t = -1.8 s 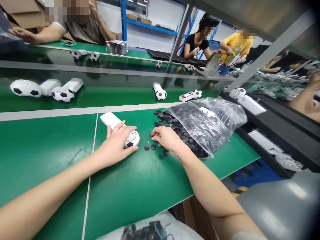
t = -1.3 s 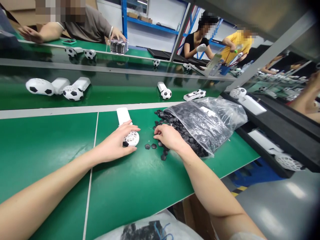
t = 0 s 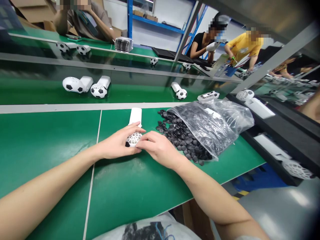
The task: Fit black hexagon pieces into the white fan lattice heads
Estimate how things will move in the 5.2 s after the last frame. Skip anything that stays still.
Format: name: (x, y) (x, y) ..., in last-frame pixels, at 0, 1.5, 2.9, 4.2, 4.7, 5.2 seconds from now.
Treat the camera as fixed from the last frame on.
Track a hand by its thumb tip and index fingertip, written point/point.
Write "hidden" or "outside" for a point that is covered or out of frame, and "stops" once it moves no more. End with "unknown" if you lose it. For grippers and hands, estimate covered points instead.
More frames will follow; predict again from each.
white soccer-ball handheld fan: (134, 129) (137, 129) (137, 133) (120, 88) stops
white soccer-ball handheld fan: (78, 85) (78, 85) (78, 85) (132, 137) (127, 139) (128, 139)
left hand: (140, 150)/(146, 133) (136, 148)/(142, 133) (131, 142)/(135, 132) (132, 157)/(139, 142) (148, 145)/(136, 131) (144, 147)/(141, 126)
right hand: (142, 146)/(136, 148) (149, 149)/(149, 148) (144, 134)/(149, 128) (159, 126)/(157, 126) (151, 135)/(150, 136) (140, 146)/(144, 138)

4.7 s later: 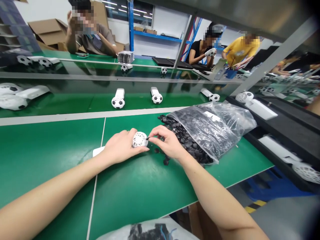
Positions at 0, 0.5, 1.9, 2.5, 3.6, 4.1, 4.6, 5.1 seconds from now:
white soccer-ball handheld fan: (127, 143) (128, 143) (124, 137) (124, 136) (128, 137) (136, 137) stops
left hand: (148, 149)/(136, 136) (144, 151)/(142, 132) (139, 155)/(139, 131) (143, 150)/(140, 132) (139, 154)/(141, 134) (138, 156)/(146, 137) (147, 155)/(147, 138) (144, 155)/(148, 140)
right hand: (150, 139)/(149, 140) (140, 150)/(144, 142) (145, 143)/(145, 143) (140, 144)/(136, 145) (151, 143)/(154, 142) (151, 150)/(148, 149) (145, 150)/(145, 148) (141, 154)/(145, 146)

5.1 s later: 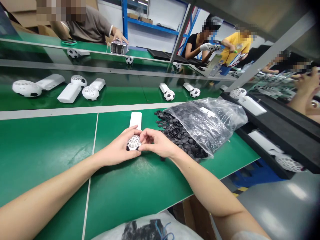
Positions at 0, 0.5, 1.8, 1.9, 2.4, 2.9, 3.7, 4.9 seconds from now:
white soccer-ball handheld fan: (134, 133) (134, 134) (132, 129) (132, 129) (136, 127) (174, 92) stops
white soccer-ball handheld fan: (94, 89) (94, 89) (94, 89) (94, 89) (94, 89) (132, 84) hidden (42, 131)
white soccer-ball handheld fan: (38, 85) (38, 85) (38, 85) (38, 85) (38, 85) (38, 85) (38, 85) (135, 134)
left hand: (140, 152)/(144, 136) (135, 157)/(143, 142) (132, 144)/(135, 132) (131, 143)/(134, 132) (131, 141)/(135, 133) (140, 88)/(138, 83) unknown
right hand: (137, 151)/(142, 143) (162, 125)/(159, 124) (135, 139)/(132, 142) (134, 139)/(133, 141) (132, 140)/(136, 138) (165, 130)/(163, 128) (165, 132)/(163, 133) (157, 132)/(155, 132)

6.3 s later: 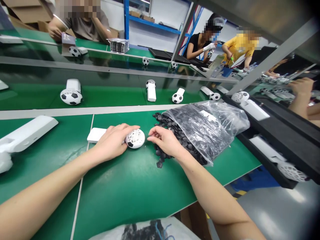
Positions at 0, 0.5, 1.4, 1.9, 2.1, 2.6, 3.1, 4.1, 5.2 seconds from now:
white soccer-ball handheld fan: (123, 137) (122, 138) (124, 136) (126, 134) (127, 134) (126, 136) (128, 136) (132, 134) (129, 132)
left hand: (123, 141)/(138, 128) (133, 148)/(139, 127) (143, 146)/(140, 129) (143, 146)/(141, 132) (142, 147)/(142, 133) (144, 149)/(139, 136) (133, 154)/(139, 134) (135, 150)/(141, 139) (130, 144)/(133, 131)
right hand: (148, 139)/(148, 138) (147, 142)/(138, 146) (140, 142)/(138, 131) (140, 143)/(139, 132) (140, 142)/(140, 133) (159, 129)/(156, 128) (144, 143)/(143, 144) (156, 124)/(155, 124) (134, 139)/(134, 139)

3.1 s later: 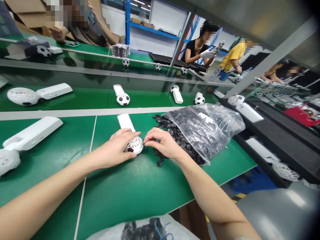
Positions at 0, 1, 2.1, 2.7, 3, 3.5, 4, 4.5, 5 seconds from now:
white soccer-ball handheld fan: (131, 135) (135, 134) (134, 132) (124, 91) (178, 99) stops
white soccer-ball handheld fan: (38, 93) (38, 93) (38, 93) (38, 93) (95, 91) (138, 133) (142, 140) (143, 138) (138, 138)
left hand: (135, 154)/(140, 135) (137, 150)/(143, 139) (132, 144)/(135, 132) (128, 100)/(123, 89) (99, 100)/(97, 94) (130, 145)/(136, 130) (144, 147)/(143, 126) (145, 147)/(144, 131) (144, 145)/(142, 130)
right hand: (145, 143)/(145, 144) (156, 125)/(155, 126) (136, 139)/(135, 139) (151, 139)/(151, 137) (155, 151)/(151, 145) (157, 148)/(155, 149) (147, 144)/(145, 146) (145, 143)/(149, 136) (154, 138)/(153, 132)

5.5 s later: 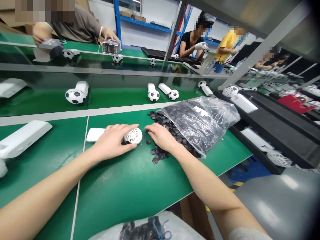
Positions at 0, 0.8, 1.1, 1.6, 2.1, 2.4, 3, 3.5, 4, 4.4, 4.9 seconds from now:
white soccer-ball handheld fan: (122, 136) (119, 133) (123, 134) (131, 131) (128, 131) (127, 131) (135, 130) (132, 131) (131, 135) (130, 133) (132, 129)
left hand: (136, 144)/(139, 126) (141, 143)/(136, 130) (139, 150)/(138, 130) (132, 147)/(139, 133) (134, 147)/(139, 134) (137, 145)/(139, 134) (135, 146)/(138, 136) (134, 148)/(138, 136) (129, 149)/(135, 136) (133, 145)/(135, 136) (132, 139)/(134, 132)
right hand: (150, 131)/(145, 130) (137, 140)/(135, 129) (147, 138)/(147, 135) (149, 140)/(145, 139) (141, 140)/(141, 141) (136, 143)/(138, 142) (154, 130)/(154, 131) (160, 126)/(157, 125) (134, 142)/(133, 142) (133, 143)/(135, 143) (134, 139)/(139, 136)

